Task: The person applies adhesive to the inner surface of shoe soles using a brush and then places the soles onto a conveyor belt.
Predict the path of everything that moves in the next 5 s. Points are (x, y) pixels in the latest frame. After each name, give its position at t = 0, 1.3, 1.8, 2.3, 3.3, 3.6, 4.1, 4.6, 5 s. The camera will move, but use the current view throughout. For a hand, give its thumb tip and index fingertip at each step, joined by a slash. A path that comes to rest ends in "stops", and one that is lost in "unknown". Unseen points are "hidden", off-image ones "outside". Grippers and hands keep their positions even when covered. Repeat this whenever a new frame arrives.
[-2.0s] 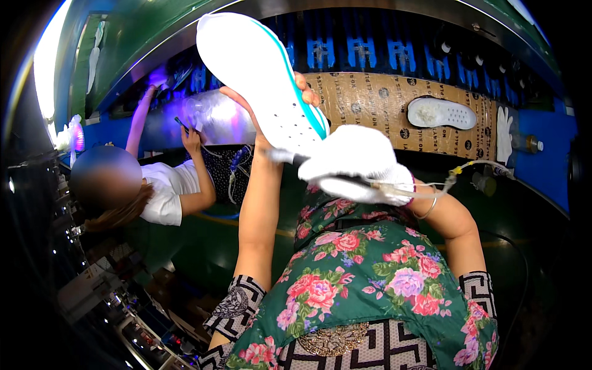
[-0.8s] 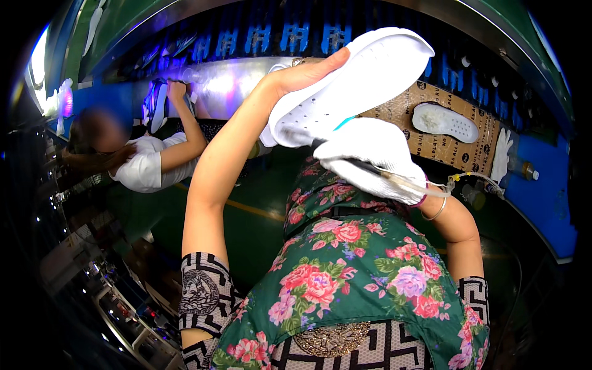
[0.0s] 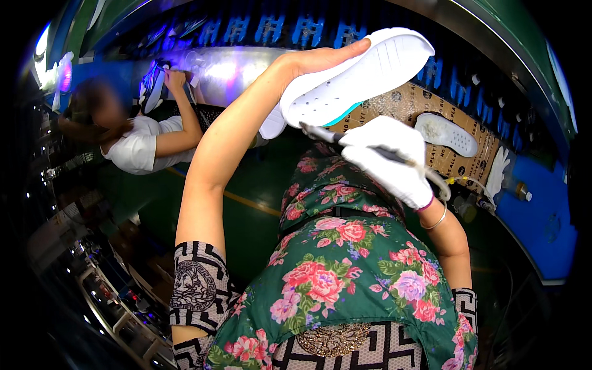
white shoe sole with teal trim: (359, 78) (353, 104) (356, 105) (351, 78) (318, 59) (319, 59) (320, 70) (363, 86) (367, 84)
glue brush with feed tube: (335, 138) (380, 118) (387, 78) (362, 91) (334, 126) (330, 131) (311, 162) stops
left hand: (369, 47)/(364, 67) (313, 109)/(364, 85) (327, 116)/(373, 93) (323, 105)/(372, 92) (275, 75)/(348, 58) (265, 76)/(347, 60) (261, 64)/(349, 66) (284, 53)/(369, 88) (298, 52)/(373, 83)
right hand: (353, 152)/(350, 138) (390, 145)/(389, 125) (384, 132)/(384, 106) (365, 136)/(369, 107) (347, 150)/(340, 141) (344, 158)/(337, 143) (326, 179)/(321, 172) (326, 186)/(318, 181) (322, 187)/(315, 180)

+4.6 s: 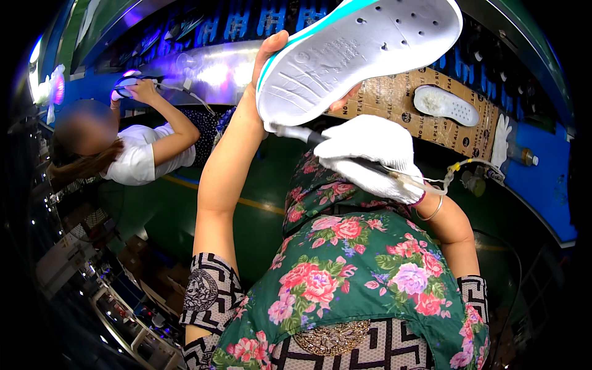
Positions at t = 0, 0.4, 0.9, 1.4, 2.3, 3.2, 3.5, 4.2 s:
white shoe sole with teal trim: (356, 51) (360, 50) (323, 36) (309, 36) (339, 47) hidden (54, 54) outside
glue brush with feed tube: (313, 139) (309, 139) (303, 142) (316, 129) (341, 91) (376, 86) (352, 78) (359, 84)
left hand: (269, 26)/(363, 55) (284, 23)/(366, 51) (258, 19)/(354, 30) (266, 35)/(343, 40) (272, 63)/(334, 51) (124, 115)/(171, 44) (97, 32)/outside outside
right hand: (331, 164)/(321, 158) (327, 165)/(319, 156) (325, 157)/(318, 150) (335, 134)/(332, 123) (357, 121)/(345, 112) (393, 82)/(392, 76) (369, 76)/(368, 68) (372, 82)/(371, 75)

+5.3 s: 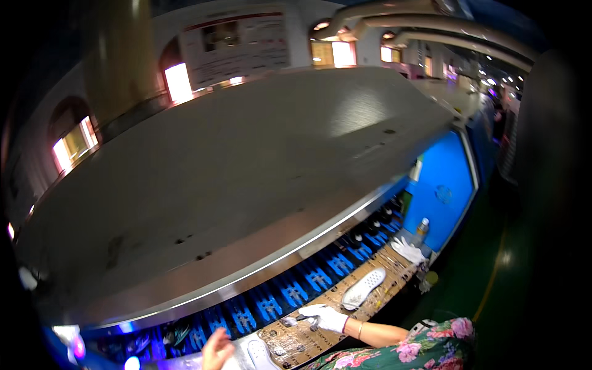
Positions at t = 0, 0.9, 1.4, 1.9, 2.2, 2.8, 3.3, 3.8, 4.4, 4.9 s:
glue brush with feed tube: (302, 318) (346, 322) (341, 326) (332, 331) (329, 331) (328, 330) (339, 329) (330, 338) (328, 326) (315, 319)
left hand: (227, 339)/(222, 328) (305, 332)/(298, 322) (303, 341)/(295, 332) (305, 341)/(298, 332) (312, 333)/(306, 324) (322, 315)/(318, 305) outside unknown
right hand: (307, 310)/(301, 311) (352, 315)/(347, 315) (347, 319)/(341, 319) (336, 323)/(331, 324) (333, 324)/(328, 326) (332, 322)/(326, 324) (346, 323)/(342, 325) (335, 331)/(331, 331) (333, 318)/(329, 317) (318, 311)/(316, 310)

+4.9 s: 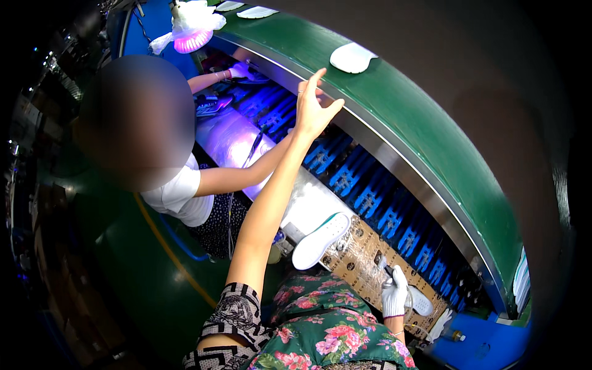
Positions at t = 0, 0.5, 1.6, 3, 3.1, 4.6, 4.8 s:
white shoe sole with teal trim: (352, 58) (358, 61) (316, 37) hidden hidden (322, 39) (322, 39)
glue brush with feed tube: (388, 269) (383, 273) (381, 276) (381, 297) (382, 297) (420, 290) (419, 285)
left hand: (344, 102)/(326, 71) (362, 76)/(346, 46) (313, 57)/(294, 25) (332, 99)/(332, 85) (330, 98)/(332, 85) (328, 101)/(332, 87) (322, 68)/(309, 46)
right hand: (399, 270)/(398, 266) (393, 275)/(394, 270) (391, 277)/(391, 274) (389, 300)/(388, 297) (389, 300)/(388, 297) (429, 292)/(423, 287) (428, 289)/(426, 283)

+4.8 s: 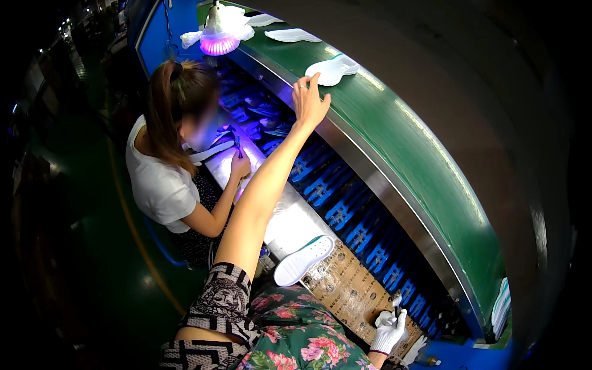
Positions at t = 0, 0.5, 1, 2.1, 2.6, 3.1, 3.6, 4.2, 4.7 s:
glue brush with feed tube: (397, 309) (395, 305) (390, 293) (384, 296) (395, 302) (420, 306) (405, 309) (379, 313) (375, 308)
white shoe sole with teal trim: (292, 35) (292, 35) (292, 35) (296, 35) (376, 155) (401, 275) (372, 315) (353, 318) (352, 308)
left hand: (328, 96)/(320, 74) (332, 82)/(318, 60) (316, 57)/(299, 44) (291, 46)/(282, 51) (332, 140)/(334, 125) (412, 216)/(417, 217) (386, 283)/(386, 290) (338, 298)/(363, 317) (335, 292)/(362, 307)
right hand: (406, 313)/(404, 307) (404, 306)/(399, 304) (385, 297)/(390, 294) (392, 293)/(389, 292) (404, 304)/(402, 301) (427, 311)/(425, 307) (413, 313)/(413, 308) (387, 318)/(387, 315) (383, 313)/(383, 308)

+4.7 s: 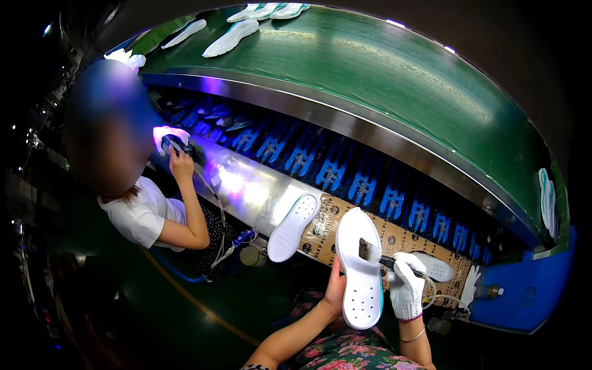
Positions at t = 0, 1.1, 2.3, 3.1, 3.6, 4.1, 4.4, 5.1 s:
glue brush with feed tube: (386, 261) (366, 246) (361, 241) (380, 251) (373, 254) (374, 249) (360, 255) (349, 253)
white shoe sole with teal trim: (360, 269) (351, 265) (348, 263) (365, 274) (359, 277) (361, 272) (347, 278) (329, 272)
left hand: (335, 256)/(377, 264) (329, 254)/(367, 254) (327, 252)/(364, 251) (341, 261)/(377, 256) (336, 265)/(375, 261) (339, 258)/(374, 254) (325, 269)/(361, 262) (315, 265)/(345, 256)
right hand: (399, 264)/(397, 258) (376, 246)/(376, 242) (372, 241)/(371, 238) (392, 251)/(390, 247) (384, 252)/(382, 249) (386, 247)/(384, 243) (370, 253)/(369, 249) (355, 251)/(356, 247)

